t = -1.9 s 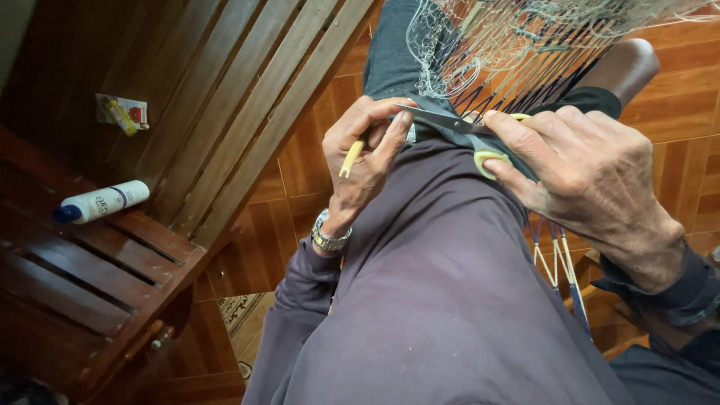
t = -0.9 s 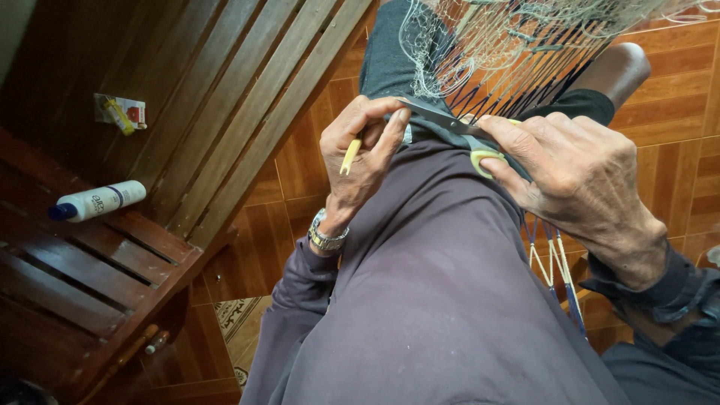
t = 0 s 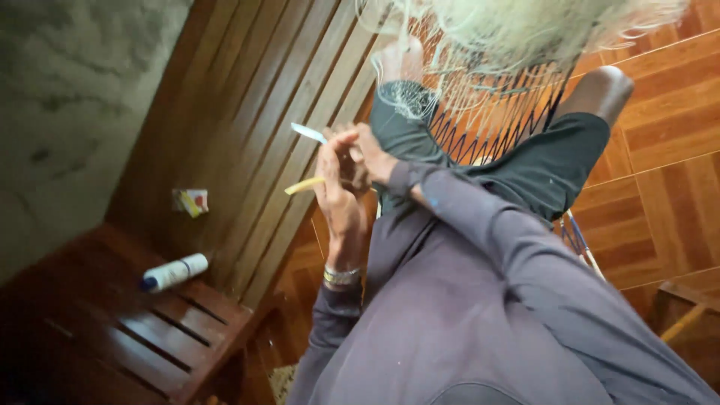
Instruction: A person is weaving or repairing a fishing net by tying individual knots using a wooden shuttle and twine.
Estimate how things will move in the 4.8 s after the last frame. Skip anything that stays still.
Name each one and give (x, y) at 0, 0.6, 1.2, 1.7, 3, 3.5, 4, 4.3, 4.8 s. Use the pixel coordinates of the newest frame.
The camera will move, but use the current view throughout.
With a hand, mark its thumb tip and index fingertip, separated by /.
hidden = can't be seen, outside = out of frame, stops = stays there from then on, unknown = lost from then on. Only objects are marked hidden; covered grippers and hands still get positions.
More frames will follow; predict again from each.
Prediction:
yellow-handled scissors: (317, 136) (333, 143) stops
wooden netting shuttle: (313, 182) (333, 187) (408, 189) (552, 181) (536, 114) (539, 118) (526, 125) (518, 132) (505, 137)
pale nylon fishing net: (506, 32) (506, 32) (506, 32) (506, 32) (535, 56) (535, 57) (534, 53) (542, 50) (542, 47)
left hand: (325, 153)/(351, 134) (343, 159)/(368, 143) (429, 172)/(403, 123) (379, 126)/(396, 113) (382, 129)/(391, 128) (412, 137)/(412, 118) (412, 132)/(414, 127) (400, 133)/(404, 147) (414, 139)/(405, 139)
right hand: (348, 124)/(338, 132) (389, 210)/(390, 204) (430, 202)/(431, 165) (554, 192)/(535, 191) (503, 123)/(497, 120) (509, 124)/(504, 121) (497, 131)/(491, 130) (490, 135)/(486, 135) (477, 143)/(475, 144)

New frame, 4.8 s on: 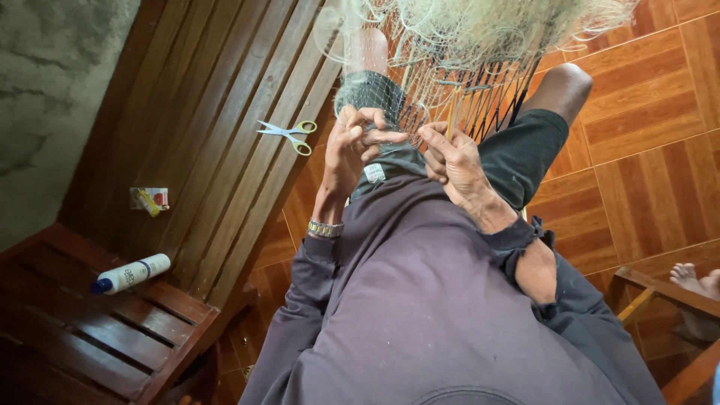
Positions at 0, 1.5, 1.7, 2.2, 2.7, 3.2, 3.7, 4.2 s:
wooden netting shuttle: (451, 124) (454, 121) (454, 121) (451, 122) (446, 125) (447, 131) (470, 184) (498, 173)
pale nylon fishing net: (472, 32) (460, 41) (461, 41) (462, 42) (459, 44) (457, 44) (453, 47) (451, 49)
left hand: (358, 128)/(351, 128) (366, 124)/(365, 125) (364, 123)/(365, 135) (362, 115)/(366, 128) (365, 122)/(367, 129) (353, 125)/(357, 131) (347, 125)/(343, 128) (352, 122)/(337, 133)
right hand: (424, 131)/(422, 132) (427, 131)/(427, 125) (429, 124)/(429, 122) (425, 123)/(427, 124) (419, 124)/(420, 126) (422, 134)/(415, 139) (458, 172)/(439, 182) (515, 191)/(488, 198)

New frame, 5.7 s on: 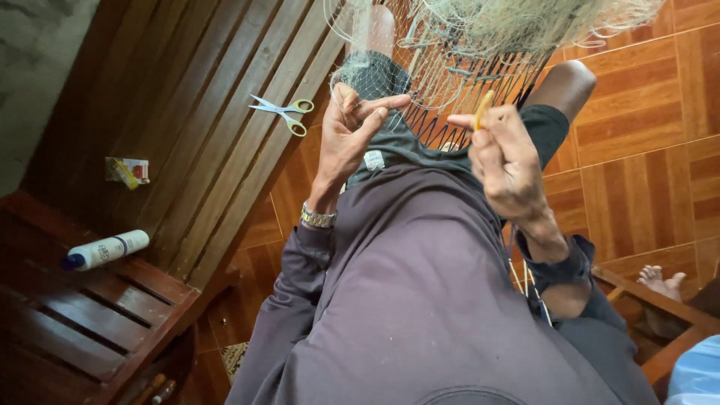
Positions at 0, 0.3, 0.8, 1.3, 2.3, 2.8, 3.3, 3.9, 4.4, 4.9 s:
wooden netting shuttle: (481, 113) (507, 143) (531, 138) (494, 142) (600, 113) (671, 87) (660, 151) (444, 107) (430, 103) (421, 122)
pale nylon fishing net: (489, 28) (486, 32) (485, 35) (474, 43) (476, 44) (469, 45) (473, 48) (482, 35) (468, 35) (461, 39)
left hand: (388, 111)/(357, 110) (384, 110)/(352, 112) (389, 110)/(358, 110) (389, 108)/(358, 107) (386, 105)/(360, 105) (378, 107)/(351, 107) (384, 113)/(356, 112) (394, 121)/(366, 121) (396, 125)/(368, 121) (398, 124)/(372, 127)
right hand: (482, 135)/(459, 131) (506, 135)/(492, 111) (526, 162)/(515, 133) (529, 182)/(499, 147) (610, 107)/(592, 104) (662, 102)/(661, 53) (679, 114)/(676, 187) (456, 105)/(442, 101) (453, 97)/(436, 93) (441, 109)/(428, 109)

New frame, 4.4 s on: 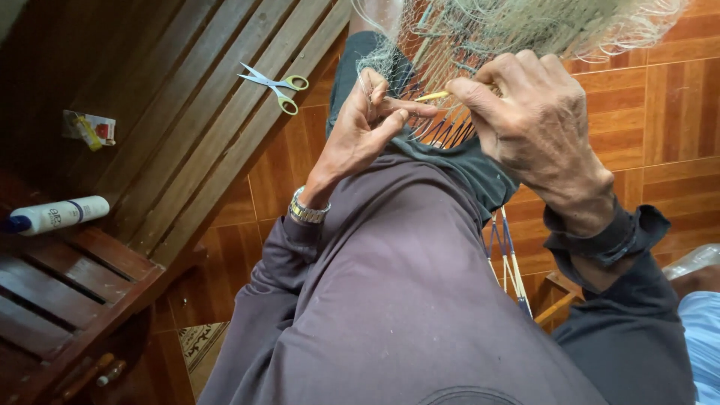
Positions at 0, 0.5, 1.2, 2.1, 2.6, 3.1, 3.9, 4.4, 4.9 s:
wooden netting shuttle: (444, 94) (432, 114) (424, 139) (506, 143) (494, 234) (520, 164) (464, 172) (462, 173) (470, 174)
pale nylon fishing net: (495, 28) (490, 31) (491, 42) (474, 41) (482, 43) stops
left hand: (406, 113)/(379, 105) (410, 112)/(383, 112) (422, 128)/(395, 123) (391, 102)/(371, 99) (391, 97)/(369, 97) (389, 104)/(370, 99) (402, 107)/(383, 102) (406, 103)/(386, 107) (414, 107)/(391, 112)
right hand: (469, 92)/(453, 85) (454, 103)/(442, 101) (414, 138)/(412, 138) (461, 147)/(474, 132) (470, 208)/(451, 213) (499, 160)/(484, 180) (453, 152)/(439, 162) (444, 159)/(435, 179) (448, 166)/(432, 184)

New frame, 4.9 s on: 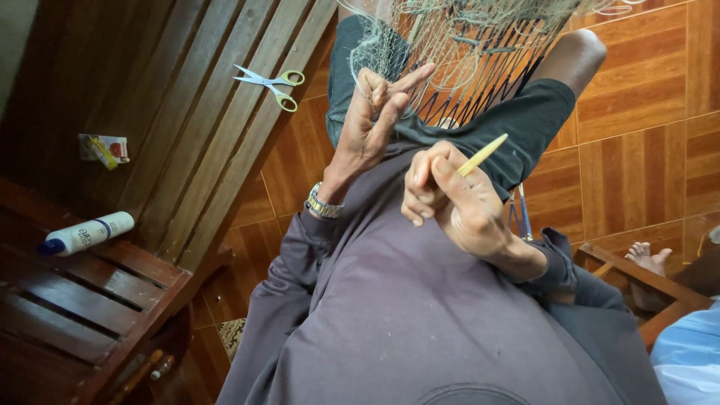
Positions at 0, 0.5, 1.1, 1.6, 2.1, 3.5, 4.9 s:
wooden netting shuttle: (464, 169) (544, 168) (584, 166) (435, 119) (430, 115) (544, 127) (494, 131)
left hand: (404, 98)/(381, 105) (377, 84)/(368, 103) (364, 86)/(353, 103) (375, 99)/(363, 116) (380, 98)/(425, 86) (397, 116)/(383, 116) (394, 95)/(382, 110)
right hand: (439, 163)/(424, 183) (528, 146)/(498, 136) (554, 144)/(550, 118) (451, 130)/(445, 116) (442, 124)/(439, 115) (576, 128)/(569, 119) (466, 123)/(461, 131)

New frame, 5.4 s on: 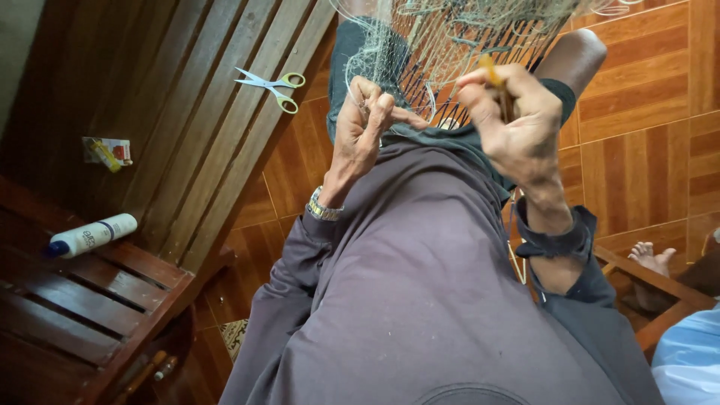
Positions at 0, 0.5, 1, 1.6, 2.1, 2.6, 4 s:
wooden netting shuttle: (499, 90) (496, 91) (493, 108) (453, 125) (473, 115) (462, 117) (455, 125)
left hand: (387, 98)/(377, 110) (382, 93)/(380, 107) (371, 89)/(371, 106) (379, 89)/(376, 105) (370, 85)/(373, 98) (362, 84)/(365, 93) (367, 92)/(369, 98)
right hand: (463, 91)/(460, 87) (456, 83)/(459, 88) (453, 101)/(457, 107) (432, 112)/(409, 111) (442, 102)/(448, 115) (433, 106)/(434, 123) (426, 116)/(413, 114)

